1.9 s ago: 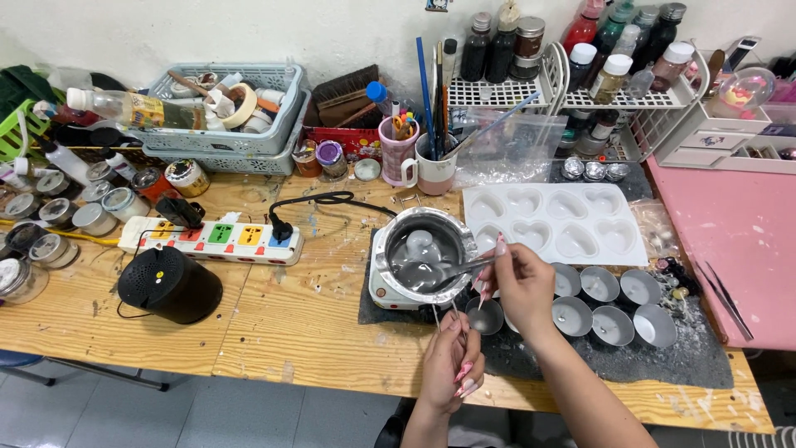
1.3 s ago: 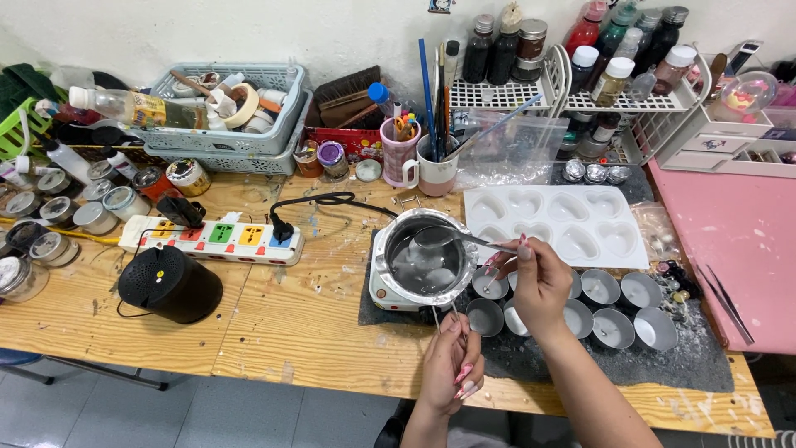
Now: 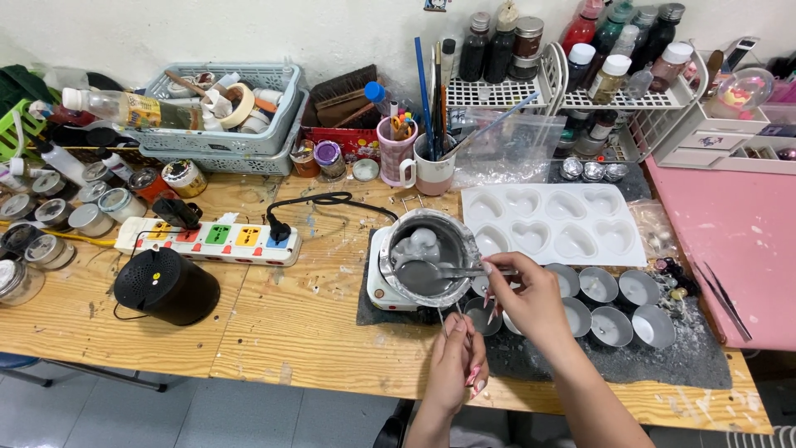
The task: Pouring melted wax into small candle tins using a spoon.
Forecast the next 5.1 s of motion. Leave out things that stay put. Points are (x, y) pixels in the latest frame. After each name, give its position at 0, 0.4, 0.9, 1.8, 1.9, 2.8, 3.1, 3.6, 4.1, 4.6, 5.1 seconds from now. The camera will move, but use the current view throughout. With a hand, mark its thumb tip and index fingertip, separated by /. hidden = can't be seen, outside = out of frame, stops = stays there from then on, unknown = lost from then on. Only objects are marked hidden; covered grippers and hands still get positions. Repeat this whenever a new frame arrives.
metal spoon: (455, 273) (458, 280) (459, 284) (465, 264) (459, 272) (451, 259) (459, 265) (460, 273) (454, 258) (463, 272) (456, 255)
right hand: (489, 269)/(486, 266) (502, 278)/(495, 277) (503, 268)/(492, 277) (533, 282)/(515, 275) (513, 279)/(502, 278) (520, 268)/(500, 269) (525, 273)/(504, 274) (507, 254)/(491, 264) (524, 264)/(505, 264) (501, 256)/(489, 265) (522, 245)/(501, 251)

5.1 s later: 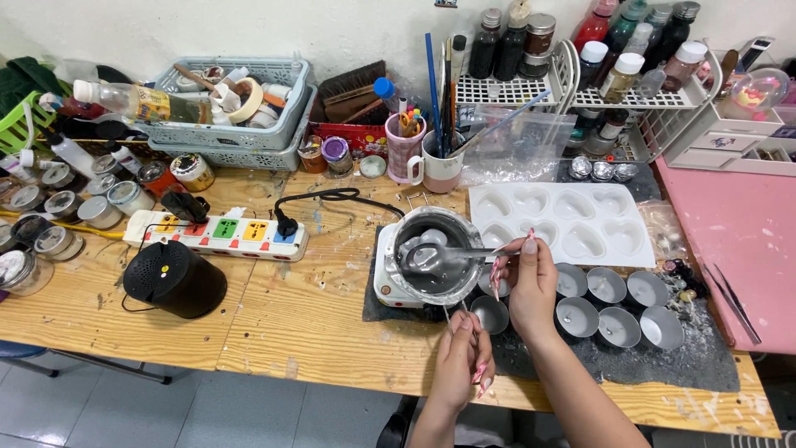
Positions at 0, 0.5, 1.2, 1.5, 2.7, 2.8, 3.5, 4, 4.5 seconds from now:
metal spoon: (463, 253) (469, 246) (461, 262) (473, 240) (463, 267) (459, 264) (477, 246) (464, 260) (457, 263)
right hand: (530, 243)/(508, 250) (541, 264)/(519, 260) (515, 241)/(497, 255) (518, 245)/(503, 244) (494, 254)/(482, 264) (506, 244)/(489, 254) (522, 260)/(510, 252) (513, 270)/(502, 261) (508, 240)/(490, 253)

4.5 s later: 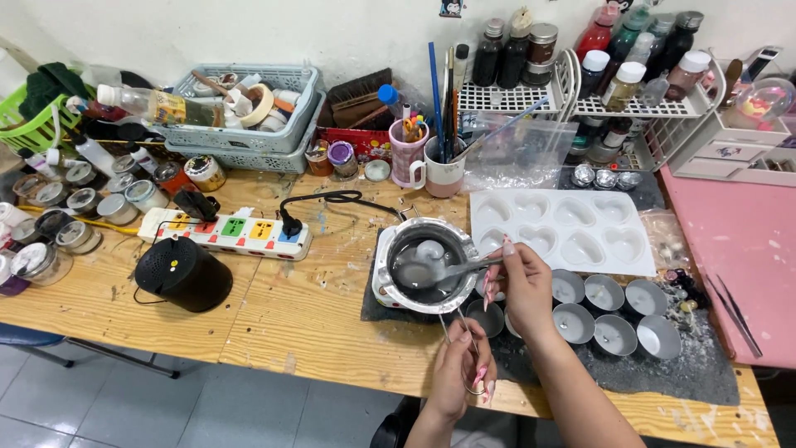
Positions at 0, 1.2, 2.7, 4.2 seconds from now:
right hand: (509, 247)/(491, 259) (507, 254)/(489, 265) (507, 256)/(496, 261) (481, 269)/(482, 264)

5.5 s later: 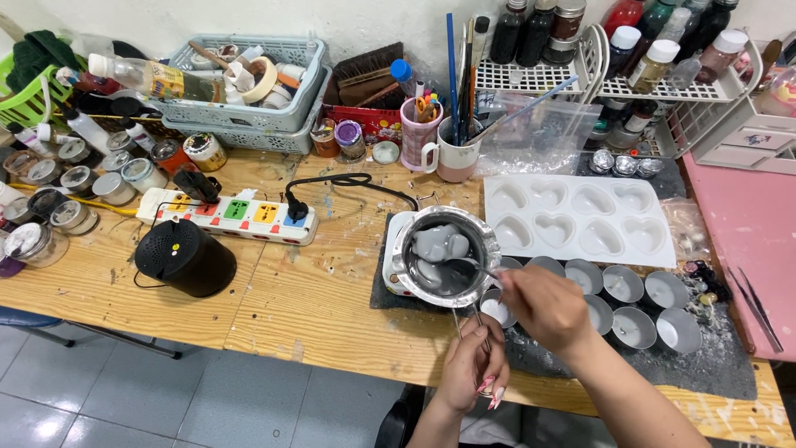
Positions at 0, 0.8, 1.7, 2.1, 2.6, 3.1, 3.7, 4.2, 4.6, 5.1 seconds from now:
metal spoon: (483, 270) (490, 262) (490, 249) (490, 259) stops
metal tweezers: (756, 309) (756, 309) (756, 309) (756, 309) (762, 321) (763, 326) (539, 294) (464, 263) (458, 248) (491, 249)
right hand: (497, 282)/(503, 280) (549, 234)/(534, 249) (511, 257)/(512, 254) (555, 307)/(563, 270) (763, 335)/outside (760, 339)/(760, 330) (534, 298)/(523, 286) (459, 275)/(457, 263) (451, 246)/(457, 244) (476, 247)/(489, 244)

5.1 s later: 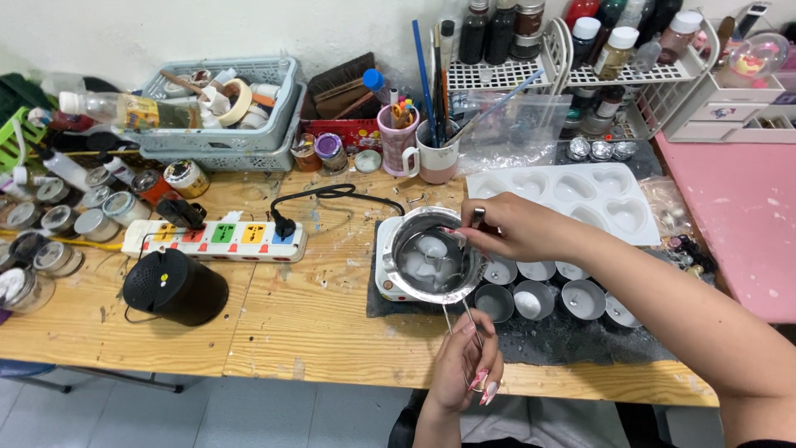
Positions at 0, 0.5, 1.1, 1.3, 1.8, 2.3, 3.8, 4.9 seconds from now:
metal spoon: (475, 247) (475, 247) (475, 247) (475, 247) (475, 247) (475, 247) (463, 269) (476, 235)
metal tweezers: (470, 234) (625, 220) (754, 276) (754, 284) (767, 305) (756, 274) (720, 266) (720, 266)
right hand: (460, 236)/(472, 233) (635, 195)/(633, 211) (760, 272)/(763, 283) (744, 283)/(750, 283) (759, 308)/(762, 301) (749, 293)/(749, 283) (499, 269)/(490, 267) (518, 239)/(507, 237)

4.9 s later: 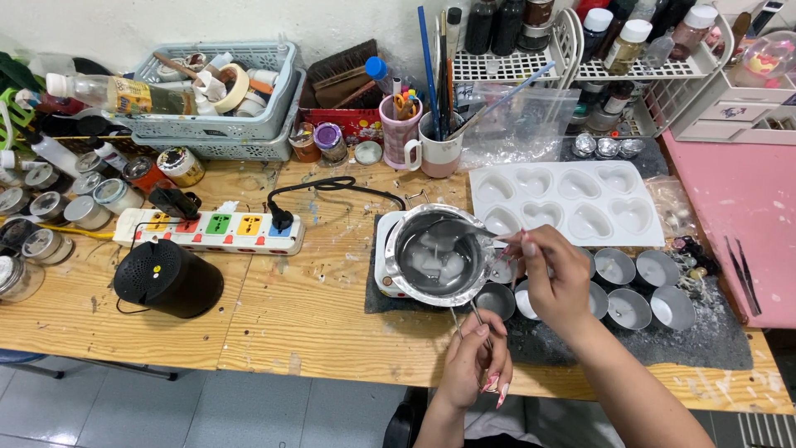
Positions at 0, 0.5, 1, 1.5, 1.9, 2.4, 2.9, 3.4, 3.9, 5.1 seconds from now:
metal spoon: (485, 233) (478, 267) (471, 266) (487, 228) (472, 278) (474, 266) (478, 245) (482, 262) (473, 266) (476, 271)
right hand: (529, 239)/(518, 236) (509, 280)/(505, 275) (519, 237)/(501, 248) (539, 231)/(523, 229) (509, 281)/(504, 277) (514, 250)/(503, 255) (531, 225)/(512, 233) (533, 264)/(525, 260) (510, 253)/(500, 256) (505, 279)/(501, 273)

